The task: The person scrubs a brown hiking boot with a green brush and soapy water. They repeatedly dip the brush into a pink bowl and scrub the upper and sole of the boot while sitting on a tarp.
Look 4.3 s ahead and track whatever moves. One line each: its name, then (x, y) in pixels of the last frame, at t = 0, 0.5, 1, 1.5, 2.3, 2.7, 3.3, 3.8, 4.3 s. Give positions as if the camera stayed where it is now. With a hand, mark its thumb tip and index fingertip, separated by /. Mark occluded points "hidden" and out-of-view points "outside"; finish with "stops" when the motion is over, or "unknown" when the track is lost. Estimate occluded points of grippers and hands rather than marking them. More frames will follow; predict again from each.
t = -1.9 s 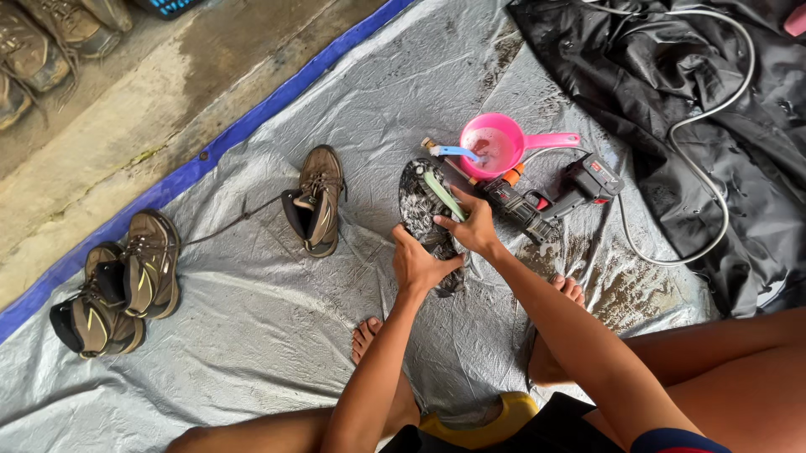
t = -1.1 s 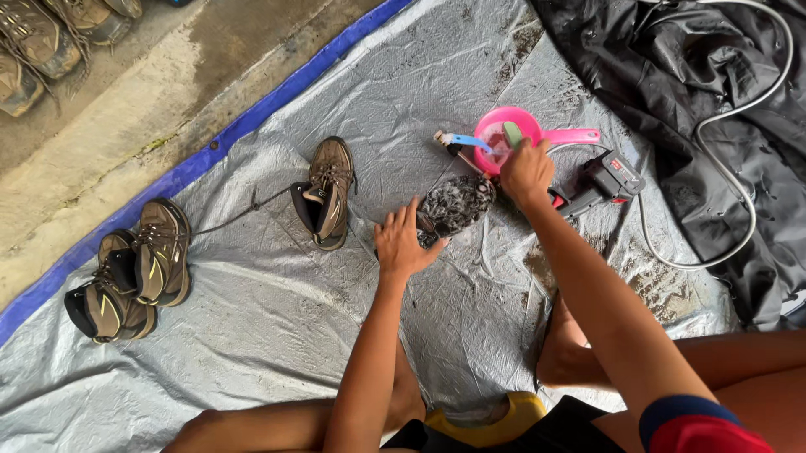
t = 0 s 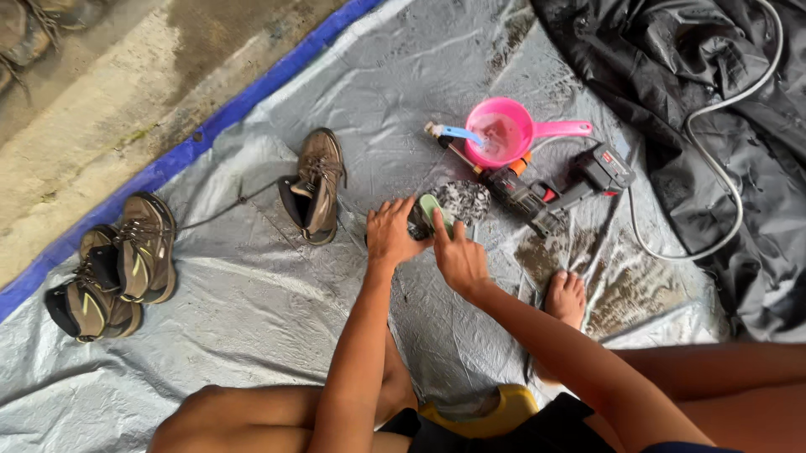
hiking boot with soapy black sole: (435, 211) (427, 208) (430, 220) (427, 219) (424, 214) (423, 215) (424, 211) (422, 209) (413, 228)
green scrub brush: (436, 213) (434, 231) (424, 215) (426, 188) (438, 200) (434, 183) (423, 206) (425, 227) (427, 184)
left hand: (436, 243)/(415, 198) (422, 237)/(405, 194) (424, 249)/(413, 210) (425, 243)/(407, 205) (427, 245)/(402, 203) (424, 241)/(403, 203) (422, 239)/(399, 202) (418, 238)/(397, 202) (431, 238)/(388, 208)
right hand: (440, 239)/(434, 209) (442, 261)/(435, 227) (433, 243)/(424, 209) (433, 214)/(429, 178) (439, 230)/(440, 195) (436, 211)/(436, 175) (431, 229)/(424, 195) (426, 256)/(426, 220) (428, 206)/(424, 177)

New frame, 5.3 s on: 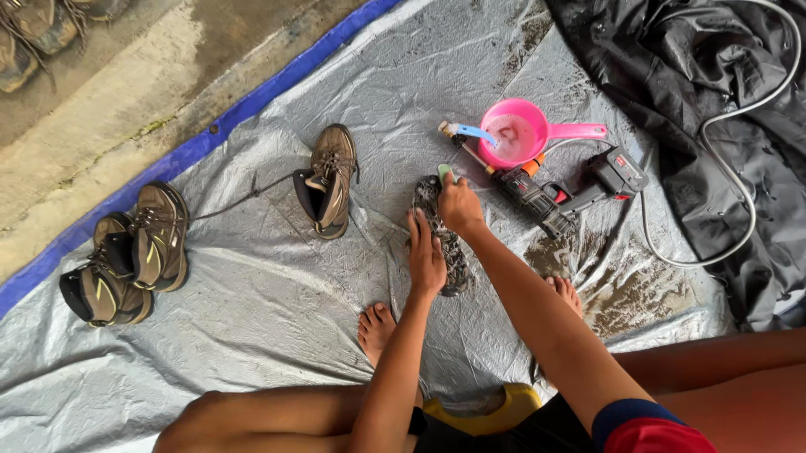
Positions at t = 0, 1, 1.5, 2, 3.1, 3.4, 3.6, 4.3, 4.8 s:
hiking boot with soapy black sole: (440, 235) (439, 237) (443, 237) (455, 235) (426, 222) (435, 222) (437, 220) (447, 217) (451, 215)
green scrub brush: (448, 180) (453, 218) (453, 213) (470, 175) (462, 196) (472, 196) (474, 200) (479, 193) (479, 197)
left hand: (433, 237)/(421, 209) (430, 241)/(422, 213) (452, 248)/(419, 215) (473, 256)/(423, 208) (450, 241)/(397, 200) (456, 246)/(407, 197) (460, 240)/(412, 193) (462, 239)/(416, 191) (463, 237)/(421, 190)
right hand: (443, 194)/(448, 176) (434, 243)/(458, 215) (451, 240)/(457, 211) (463, 188)/(471, 171) (453, 208)/(460, 210) (466, 207)/(468, 214) (468, 212)/(465, 212) (454, 212)/(476, 206) (455, 222)/(483, 209)

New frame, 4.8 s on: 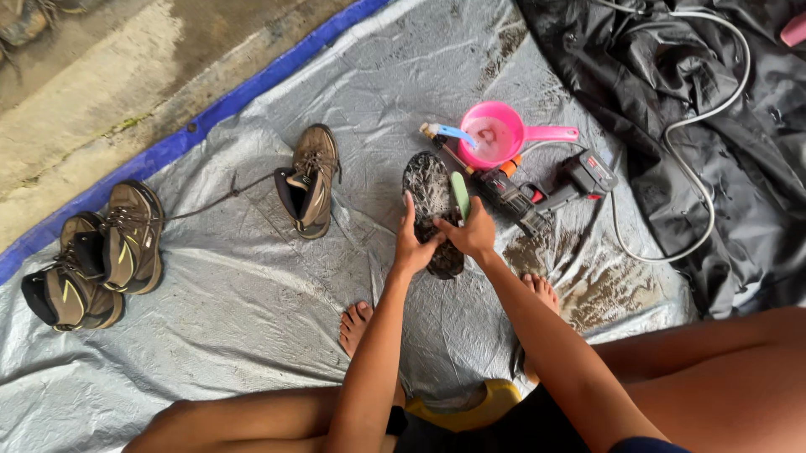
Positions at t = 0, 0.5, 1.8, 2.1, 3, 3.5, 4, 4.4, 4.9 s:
hiking boot with soapy black sole: (433, 214) (419, 219) (425, 225) (424, 229) (429, 230) stops
green scrub brush: (461, 196) (446, 206) (437, 199) (433, 180) (443, 186) (438, 179) (449, 203) (445, 210) (443, 183)
left hand: (446, 235)/(404, 189) (433, 240)/(405, 198) (449, 242)/(417, 204) (453, 245)/(419, 207) (448, 245)/(410, 205) (453, 247)/(416, 207) (451, 254)/(417, 207) (451, 244)/(413, 207) (438, 231)/(415, 202)
right hand: (438, 220)/(464, 209) (425, 223)/(450, 221) (439, 225)/(441, 192) (434, 197)/(437, 173) (441, 209)/(443, 182) (442, 189)/(438, 172) (455, 224)/(453, 198) (444, 229)/(447, 206) (440, 200)/(447, 178)

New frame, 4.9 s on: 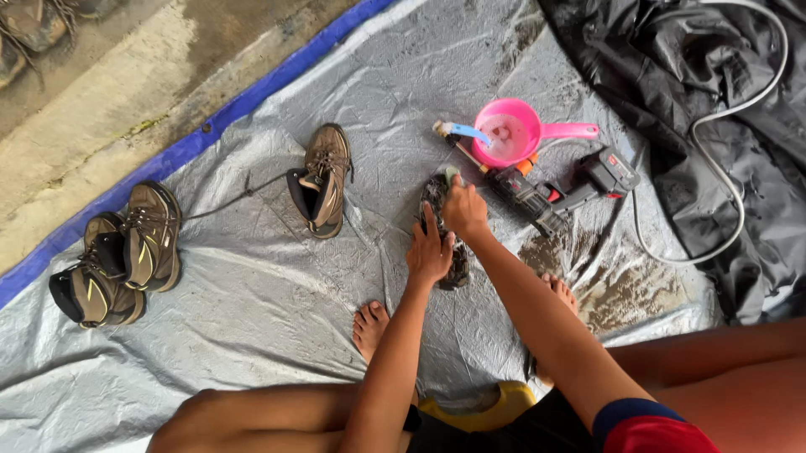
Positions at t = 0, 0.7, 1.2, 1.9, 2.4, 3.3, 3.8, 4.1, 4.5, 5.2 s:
green scrub brush: (453, 182) (460, 194) (453, 181) (442, 186) (437, 180) (432, 190) (427, 204) (447, 237) (437, 183) (442, 181)
left hand: (449, 232)/(425, 203) (448, 232)/(428, 203) (445, 233)/(427, 204) (443, 235)/(421, 206) (446, 233)/(420, 206) (452, 253)/(427, 225) (452, 257)/(436, 233) (455, 261)/(430, 225) (453, 245)/(432, 221) (449, 243)/(433, 215)
right hand: (450, 200)/(457, 178) (459, 216)/(462, 192) (453, 192)/(453, 172) (420, 207)/(444, 183) (439, 190)/(435, 175) (436, 200)/(431, 181) (428, 225)/(427, 194) (442, 251)/(443, 225) (438, 195)/(436, 174) (439, 189)/(442, 173)

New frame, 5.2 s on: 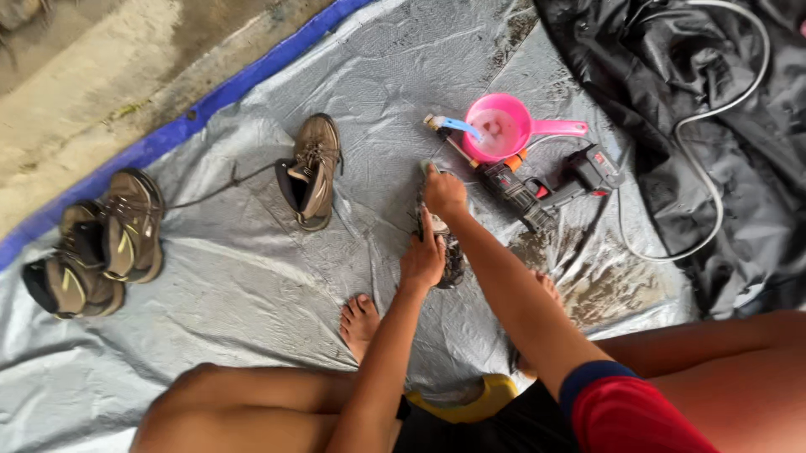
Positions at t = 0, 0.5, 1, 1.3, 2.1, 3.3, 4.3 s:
green scrub brush: (432, 176) (438, 192) (437, 207) (439, 188) (452, 189) (460, 210) (465, 226)
left hand: (438, 238)/(423, 210) (440, 240)/(426, 214) (448, 247)/(436, 233) (447, 242)/(431, 217) stops
right hand: (429, 184)/(432, 168) (431, 210)/(438, 187) (431, 218)/(439, 200) (434, 208)/(438, 179) (439, 204)/(454, 178) (445, 230)/(453, 199) (449, 245)/(467, 219)

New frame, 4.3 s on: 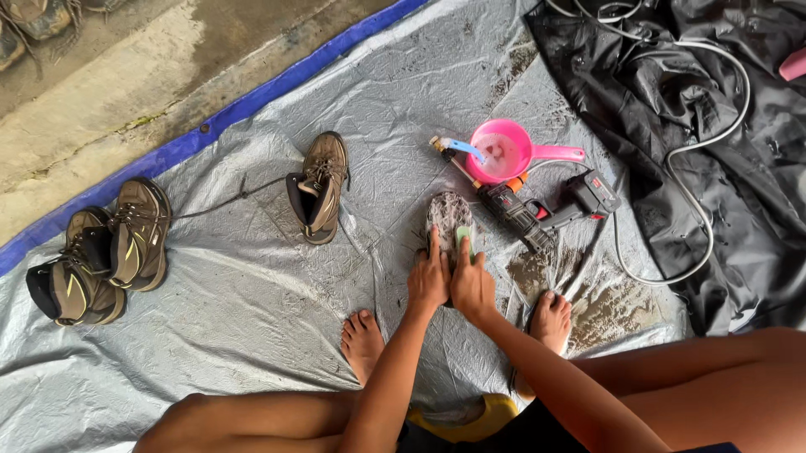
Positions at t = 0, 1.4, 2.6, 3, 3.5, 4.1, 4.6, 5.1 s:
green scrub brush: (465, 243) (454, 205) (461, 221) (451, 225) (440, 195) (447, 211) (446, 208) (439, 216)
right hand: (449, 261)/(467, 236) (447, 227)/(452, 193) (463, 249)/(462, 214) (451, 250)/(452, 214) (436, 210)/(439, 186) (448, 220)/(447, 198) (441, 226)/(447, 203) (444, 233)/(441, 210)

